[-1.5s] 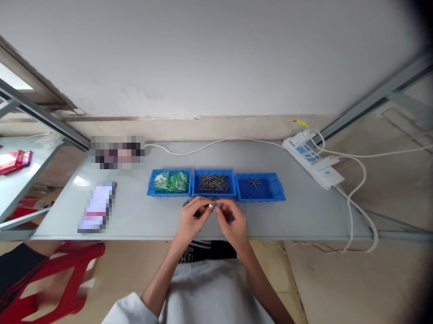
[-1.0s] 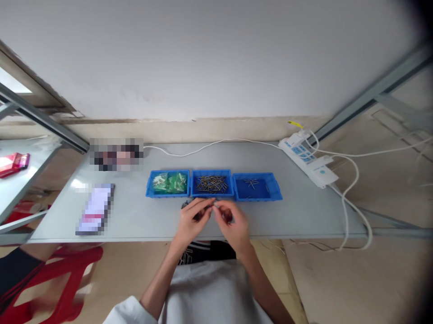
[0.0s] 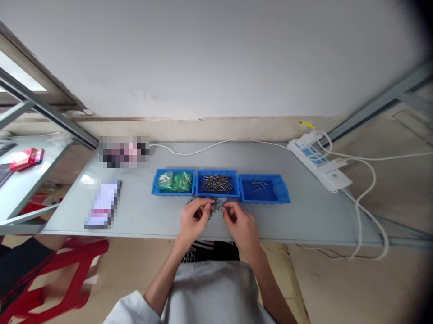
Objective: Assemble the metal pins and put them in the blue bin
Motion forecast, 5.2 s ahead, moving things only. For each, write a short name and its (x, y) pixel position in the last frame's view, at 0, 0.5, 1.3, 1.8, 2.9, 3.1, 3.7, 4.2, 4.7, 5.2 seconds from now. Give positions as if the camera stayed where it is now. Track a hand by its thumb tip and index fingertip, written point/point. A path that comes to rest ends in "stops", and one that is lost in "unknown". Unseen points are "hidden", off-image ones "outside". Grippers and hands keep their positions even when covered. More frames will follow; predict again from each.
metal pin: (223, 206) (218, 206) (217, 206) (217, 207) (231, 202) (252, 189) hidden hidden hidden hidden
left hand: (208, 204)/(214, 204) (216, 209)/(221, 209) (215, 209)/(219, 208) (214, 207)/(216, 208) (213, 208)/(216, 204) (211, 205)/(213, 202) (209, 203)/(213, 202) (209, 203)/(213, 204) (210, 204)/(214, 205) (215, 208)/(217, 208)
right hand: (224, 208)/(224, 210) (221, 209)/(218, 210) (219, 209)/(218, 214) (222, 208)/(220, 214) (228, 205)/(227, 205) (254, 193)/(253, 189) (217, 209)/(217, 209) stops

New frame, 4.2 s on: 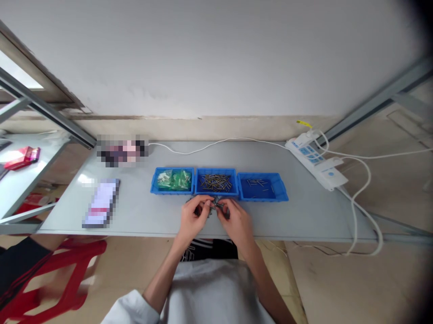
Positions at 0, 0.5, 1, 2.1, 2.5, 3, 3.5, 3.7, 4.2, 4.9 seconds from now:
metal pin: (216, 204) (216, 204) (216, 203) (215, 205) (215, 203) (215, 203) (215, 204) (215, 204) (216, 202) (244, 193)
right hand: (219, 207)/(218, 207) (218, 206)/(217, 206) (218, 205)/(217, 205) (218, 204)/(214, 204) (218, 204)/(214, 204) (218, 204)/(214, 204) (218, 204)/(214, 204) (218, 204)/(214, 204) (219, 204)/(214, 203) (244, 193)/(244, 191)

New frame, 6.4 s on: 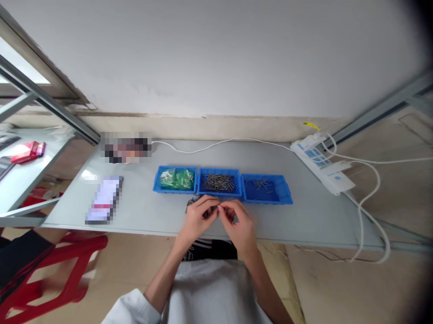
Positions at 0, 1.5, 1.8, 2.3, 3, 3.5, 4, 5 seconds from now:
metal pin: (219, 206) (219, 207) (219, 207) (232, 205) hidden hidden hidden hidden
left hand: (217, 207)/(221, 207) (215, 206)/(217, 207) (215, 207)/(217, 207) (216, 205)/(217, 204) (211, 201)/(214, 205) (217, 206)/(222, 205) stops
right hand: (222, 207)/(220, 208) (224, 207)/(219, 206) (221, 208)/(220, 206) (235, 203)/(233, 204) (224, 207)/(222, 207) (227, 209)/(225, 209) (225, 206)/(221, 205) (226, 206)/(223, 204)

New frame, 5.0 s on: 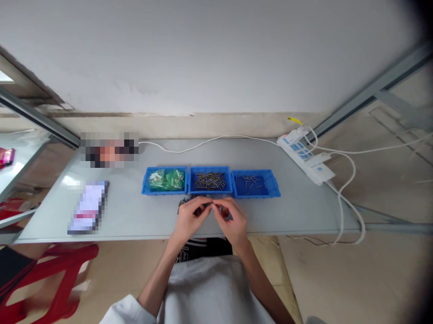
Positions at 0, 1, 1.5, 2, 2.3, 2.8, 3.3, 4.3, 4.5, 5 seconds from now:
left hand: (209, 205)/(212, 202) (204, 198)/(206, 190) (203, 198)/(206, 191) (202, 198)/(206, 191) (202, 198)/(206, 191) (202, 198)/(205, 191) (201, 197)/(205, 191) (193, 196)/(193, 187) stops
right hand: (217, 204)/(214, 202) (237, 199)/(237, 193) (242, 199)/(244, 192) (244, 199)/(243, 194) (245, 199)/(249, 192) (256, 201)/(260, 201) (252, 202)/(256, 204) (239, 204)/(241, 200) stops

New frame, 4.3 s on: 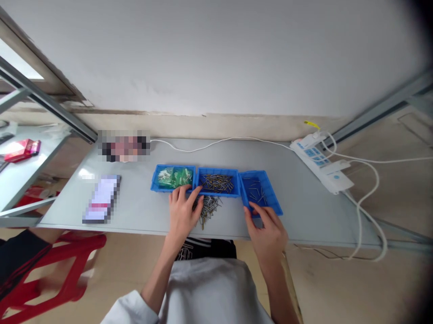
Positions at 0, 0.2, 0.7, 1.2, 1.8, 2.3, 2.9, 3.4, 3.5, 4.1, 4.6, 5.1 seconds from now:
left hand: (201, 196)/(201, 188) (200, 196)/(201, 188) (200, 196)/(200, 187) (199, 196)/(200, 184) (194, 201)/(200, 197) (195, 201)/(201, 198) (211, 203)/(216, 202) (209, 202)/(215, 199) (210, 203)/(217, 200) (213, 206)/(215, 206) (213, 208)/(214, 209) (212, 209)/(213, 209)
right hand: (248, 208)/(250, 204) (249, 208)/(250, 204) (250, 209)/(249, 205) (251, 210)/(250, 206) (215, 212)/(215, 205) (216, 210)/(214, 207) (216, 211)/(213, 210) (219, 208)/(217, 207) (219, 206)/(218, 205) (218, 206)/(213, 202) (218, 210)/(211, 201) (218, 210)/(213, 202)

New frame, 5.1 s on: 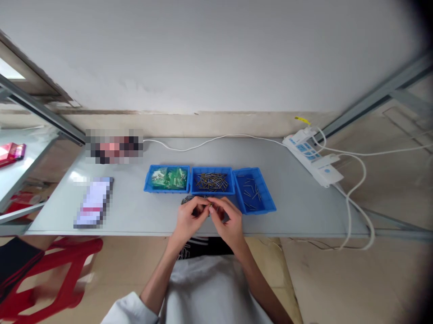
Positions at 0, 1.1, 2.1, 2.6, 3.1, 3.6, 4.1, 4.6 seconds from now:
metal pin: (209, 206) (212, 195) hidden hidden hidden hidden hidden hidden
left hand: (208, 207)/(208, 208) (205, 203)/(204, 197) (202, 200)/(206, 204) (199, 199)/(204, 203) (193, 197)/(199, 202) (197, 199)/(202, 203) (207, 204)/(209, 204) (206, 206)/(206, 208)
right hand: (213, 208)/(208, 201) (214, 196)/(211, 193) (241, 207)/(240, 201) (239, 211)/(237, 205) (210, 209)/(209, 212) (210, 209)/(209, 211) (212, 203)/(210, 203) (211, 210)/(207, 201)

